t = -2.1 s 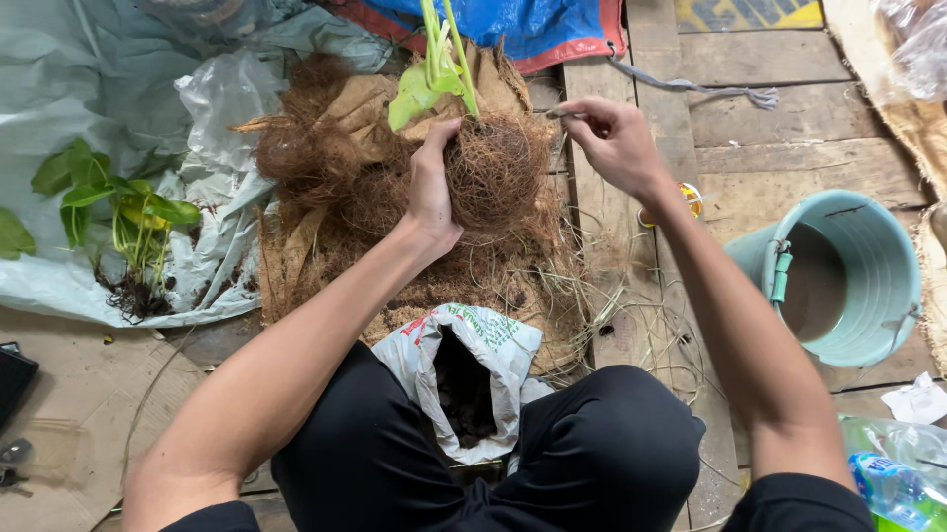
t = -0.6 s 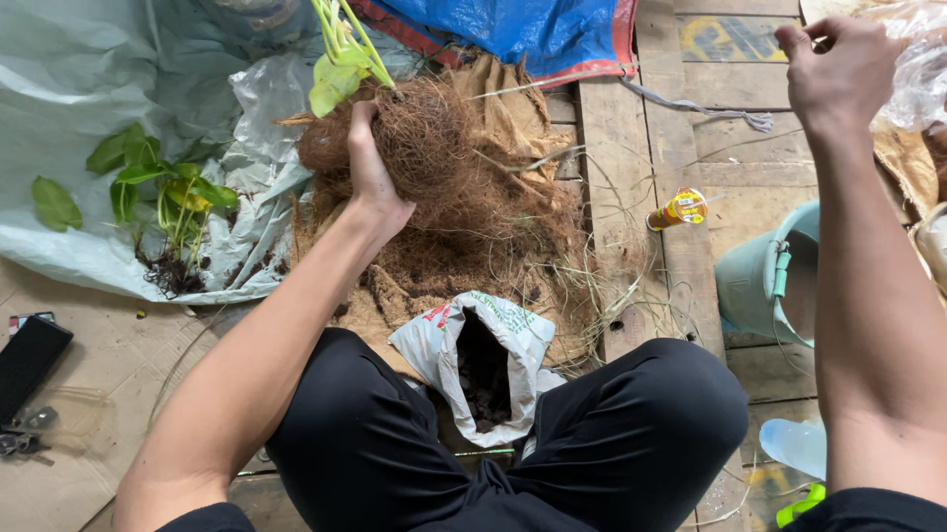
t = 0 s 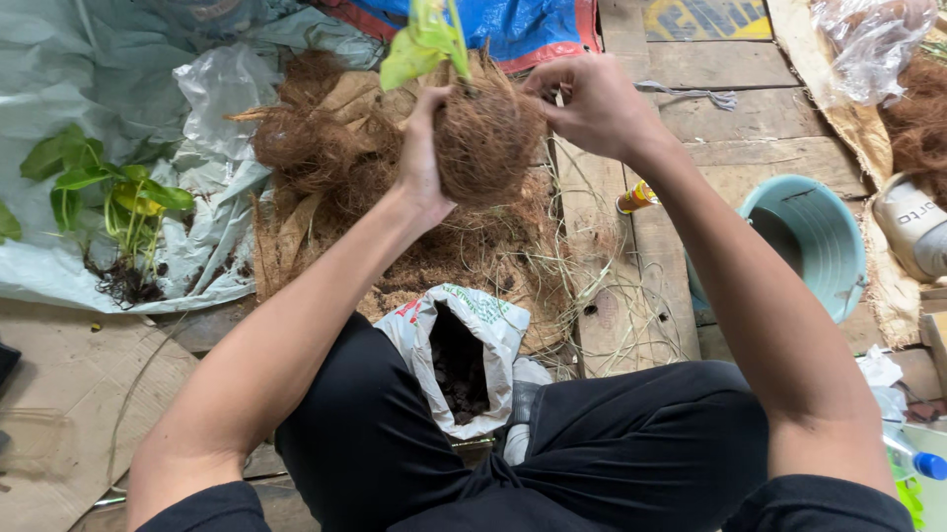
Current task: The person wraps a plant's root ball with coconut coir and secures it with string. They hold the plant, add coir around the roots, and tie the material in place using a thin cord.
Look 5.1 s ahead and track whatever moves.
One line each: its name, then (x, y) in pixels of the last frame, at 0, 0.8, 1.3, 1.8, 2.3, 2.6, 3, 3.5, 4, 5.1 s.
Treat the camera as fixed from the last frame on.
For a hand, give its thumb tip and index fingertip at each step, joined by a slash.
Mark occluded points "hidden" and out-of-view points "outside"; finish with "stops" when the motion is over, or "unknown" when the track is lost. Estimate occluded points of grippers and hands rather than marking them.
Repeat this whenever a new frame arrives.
leafy plant with coir-wrapped root ball: (482, 140) (458, 122) (497, 154) (477, 165) (361, 128) (438, 153) (410, 129) (422, 137) (430, 130) (449, 138)
thin pale green string: (545, 98) (588, 135) (550, 119) (532, 119) (469, 93) (496, 116) (521, 93) (640, 40) (600, 60) (452, 58)
left hand: (443, 93)/(486, 107) (416, 75)/(437, 88) (470, 94)/(512, 117) (447, 105)/(486, 124) (306, 80)/(367, 91) (400, 100)/(440, 116) (364, 83)/(414, 93) (371, 87)/(420, 101) (387, 79)/(438, 95) (447, 118)/(442, 100)
right hand: (523, 102)/(524, 90) (618, 125)/(613, 131) (527, 136)/(509, 128) (526, 125)/(532, 138) (606, 95)/(604, 108) (503, 118)/(504, 124) (570, 91)/(566, 105) outside/(744, 14) (617, 46)/(602, 30) (470, 103)/(461, 84)

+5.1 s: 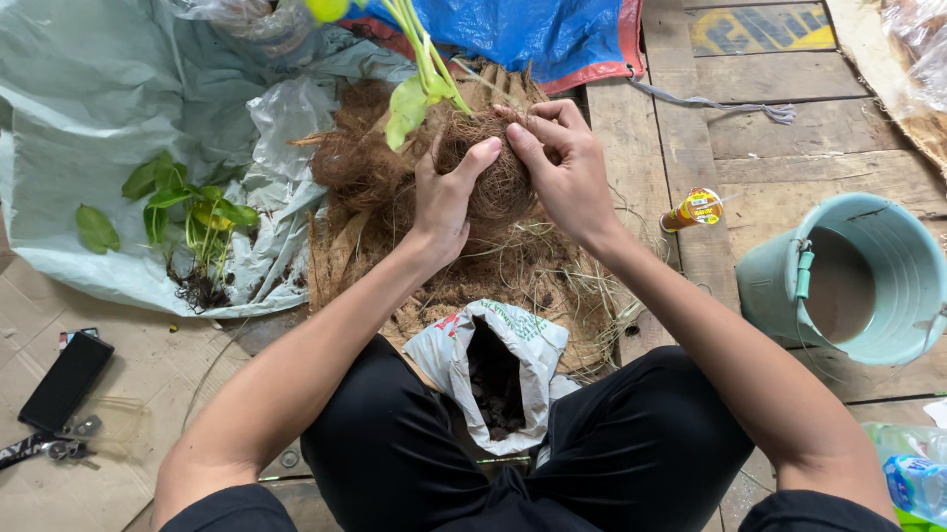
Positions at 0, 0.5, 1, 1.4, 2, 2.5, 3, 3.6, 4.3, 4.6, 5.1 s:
leafy plant with coir-wrapped root ball: (491, 163) (482, 158) (494, 152) (504, 136) (515, 144) (509, 144) (509, 151) (517, 178) (515, 194) (518, 200) (538, 191)
thin pale green string: (496, 92) (551, 97) (488, 183) (498, 187) (504, 185) (524, 179) (540, 180) (551, 207) (552, 213) (560, 208) (571, 193)
left hand: (490, 145)/(486, 128) (470, 132)/(477, 133) (487, 128)/(490, 120) (468, 131)/(458, 105) (527, 218)/(477, 115) (520, 173)/(478, 106) (512, 184)/(506, 133) (532, 231)/(521, 111) (533, 240)/(540, 157) (535, 242)/(539, 167) (554, 226)/(550, 142)
right hand: (511, 131)/(503, 114) (583, 106)/(578, 61) (519, 184)/(523, 179) (525, 174)/(539, 176) (532, 178)/(558, 177) (531, 182)/(555, 181) (570, 161)/(575, 148) (581, 158)/(564, 152) (566, 182)/(560, 161) (586, 164)/(598, 157) (558, 172)/(543, 154)

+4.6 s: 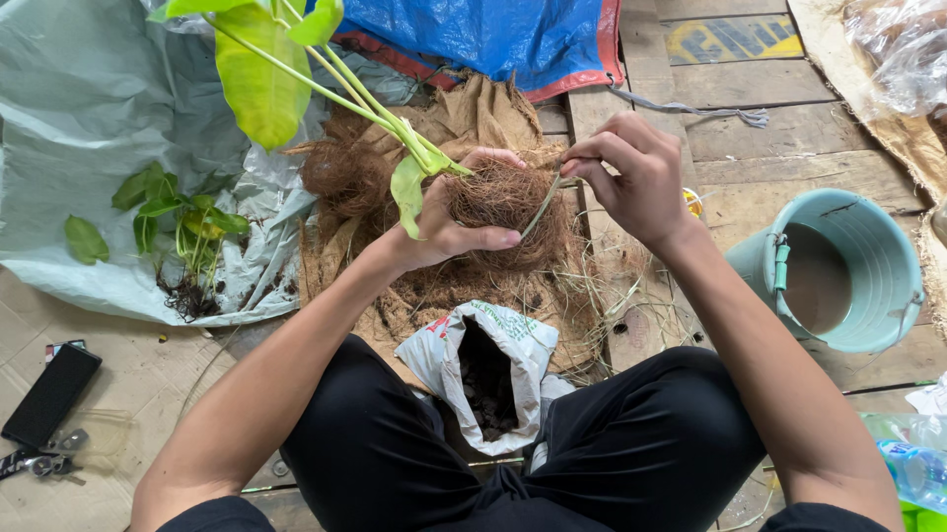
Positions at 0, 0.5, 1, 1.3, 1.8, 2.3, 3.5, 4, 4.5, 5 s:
leafy plant with coir-wrapped root ball: (500, 201) (519, 192) (498, 158) (474, 144) (470, 153) (502, 196) (531, 233) (534, 228) (500, 190) (470, 167)
thin pale green string: (542, 208) (552, 194) (528, 148) (496, 130) (496, 147) (534, 214) (557, 247) (558, 241) (519, 193) (487, 170)
left hand: (518, 242)/(519, 168) (535, 225)/(529, 144) (510, 167)/(495, 123) (483, 149)/(474, 118) (484, 168)/(458, 109) (520, 225)/(514, 160) (537, 281)/(526, 165) (542, 277)/(544, 171) (508, 190)/(499, 132) (468, 150)/(460, 127)
right hand: (565, 164)/(576, 157) (540, 173)/(525, 157) (516, 213)/(511, 207) (498, 217)/(513, 236) (525, 222)/(536, 223) (544, 188)/(550, 183) (548, 193)/(566, 176) (545, 177)/(543, 183) (521, 196)/(504, 182) (524, 196)/(522, 205)

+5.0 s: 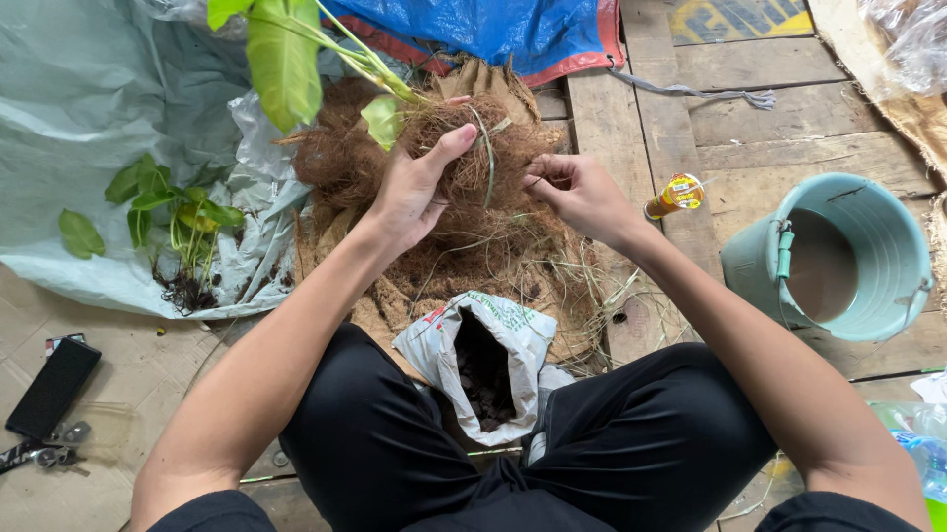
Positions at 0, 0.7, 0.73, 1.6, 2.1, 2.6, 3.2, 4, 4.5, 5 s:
leafy plant with coir-wrapped root ball: (471, 152) (472, 148) (473, 148) (509, 174) (466, 194) (480, 198) (504, 152) (490, 115) (483, 99) (484, 100)
thin pale green string: (488, 155) (496, 147) (496, 148) (519, 167) (534, 182) (524, 164) (533, 137) (494, 122) (500, 110) (502, 118)
left hand: (468, 134)/(460, 110) (500, 144)/(455, 104) (503, 144)/(456, 104) (488, 166)/(511, 130) (445, 177)/(476, 156) (474, 180)/(474, 171) (518, 139)/(506, 127) (477, 102)/(476, 111) (480, 100)/(477, 93) (476, 93)/(491, 113)
right hand: (527, 182)/(525, 192) (530, 146)/(539, 189) (526, 151)/(537, 190) (551, 152)/(527, 171) (563, 173)/(565, 172) (549, 163)/(559, 164) (546, 132)/(553, 126) (500, 158)/(504, 159) (519, 159)/(514, 162) (510, 170)/(505, 191)

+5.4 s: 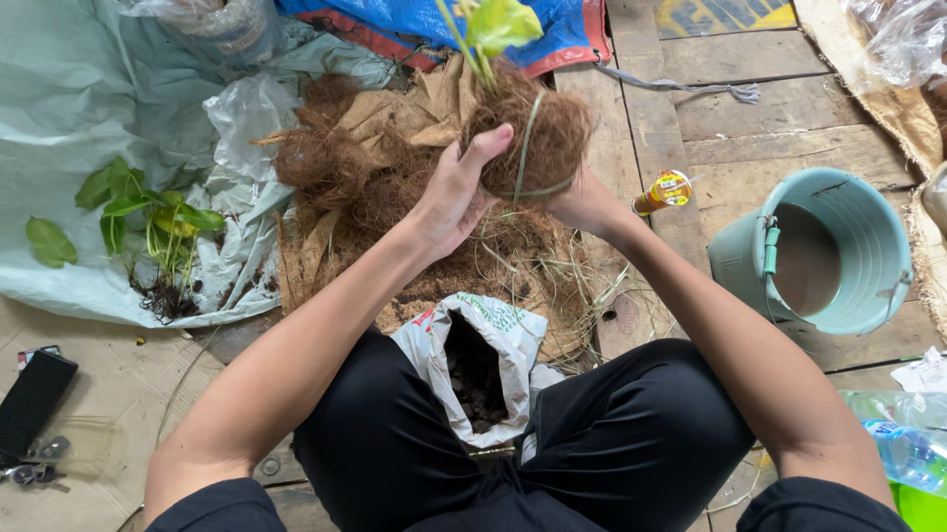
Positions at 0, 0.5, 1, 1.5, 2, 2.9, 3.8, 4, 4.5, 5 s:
leafy plant with coir-wrapped root ball: (530, 145) (531, 157) (505, 140) (489, 127) (512, 133) (494, 131) (499, 117) (514, 119) (488, 129) (454, 107)
thin pale green string: (525, 151) (517, 157) (500, 144) (508, 133) (511, 138) (499, 144) (497, 120) (523, 115) (500, 134) (473, 118)
left hand: (501, 127)/(519, 135) (495, 131)/(527, 136) (482, 117)/(502, 127) (492, 122)/(464, 113) (491, 130)/(466, 98) (463, 108)/(493, 112) (488, 114)/(448, 86) (501, 122)/(459, 73) (463, 102)/(509, 123) (450, 94)/(431, 96)
right hand: (523, 193)/(512, 154) (558, 141)/(558, 133) (570, 127)/(574, 130) (543, 134)/(538, 124) (525, 150)/(531, 155) (548, 142)/(557, 135) (495, 174)/(539, 125) (506, 168)/(532, 115) (512, 148)/(526, 163) (495, 170)/(494, 145)

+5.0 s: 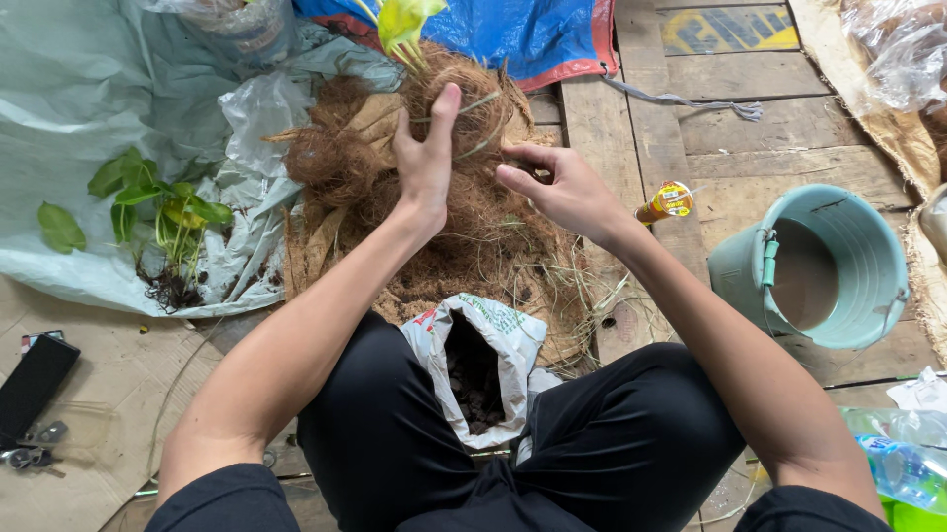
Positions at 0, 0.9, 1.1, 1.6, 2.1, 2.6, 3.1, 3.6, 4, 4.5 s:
leafy plant with coir-wrapped root ball: (457, 111) (529, 135) (527, 139) (495, 120) (497, 122) (527, 131) (498, 127) (477, 114) (459, 111) (458, 96)
thin pale green string: (476, 121) (517, 130) (512, 142) (487, 119) (493, 129) (527, 131) (500, 141) (488, 127) (476, 111) (470, 97)
left hand: (454, 97)/(434, 100) (527, 145)/(476, 56) (502, 138)/(477, 65) (503, 136)/(456, 74) (523, 163)/(468, 90) (487, 112)/(457, 78) (488, 111)/(508, 124) (470, 100)/(462, 101) (455, 88)/(441, 98) (416, 64)/(475, 74)
right hand: (497, 173)/(495, 148) (572, 123)/(561, 178) (571, 122)/(556, 179) (564, 123)/(536, 165) (548, 117)/(548, 152) (544, 131)/(543, 115) (538, 164)/(550, 108) (559, 113)/(551, 106) (506, 154)/(497, 118) (488, 157)/(476, 182)

